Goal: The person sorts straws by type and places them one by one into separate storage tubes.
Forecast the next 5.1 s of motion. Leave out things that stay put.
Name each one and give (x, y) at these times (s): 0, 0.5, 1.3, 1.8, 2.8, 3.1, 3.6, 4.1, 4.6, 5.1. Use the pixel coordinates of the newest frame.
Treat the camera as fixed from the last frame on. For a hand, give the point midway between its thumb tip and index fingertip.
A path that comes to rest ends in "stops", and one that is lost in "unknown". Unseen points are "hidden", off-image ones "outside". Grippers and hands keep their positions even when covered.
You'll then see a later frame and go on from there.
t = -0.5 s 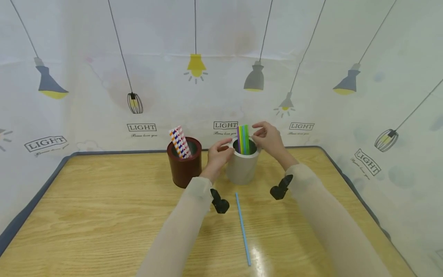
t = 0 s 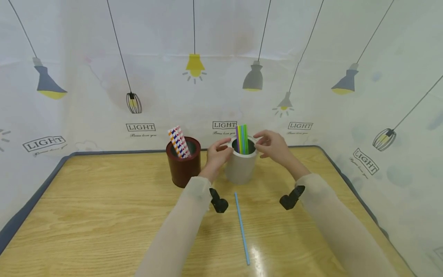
light blue plastic straw: (242, 229) (242, 229) (242, 229) (242, 229) (242, 228) (242, 229) (245, 227) (248, 226) (254, 213) (258, 197)
right hand: (254, 141) (257, 156) (250, 180) (241, 188) (235, 193) (235, 195) (236, 195) (238, 194) (245, 180) (251, 167)

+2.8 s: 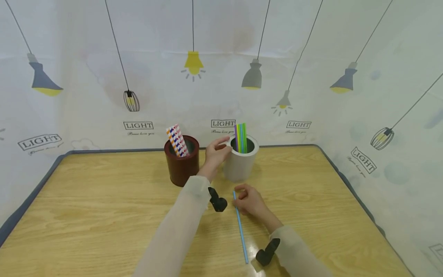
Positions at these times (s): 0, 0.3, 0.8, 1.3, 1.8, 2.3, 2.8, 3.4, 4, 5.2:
light blue plastic straw: (240, 227) (241, 227) (244, 226) (246, 225) (252, 212) (257, 196) (259, 189) (260, 161) (254, 135) (251, 132)
right hand: (234, 192) (233, 194) (235, 194) (237, 192) (244, 179) (250, 166) (251, 155) (253, 133) (249, 109) (250, 112)

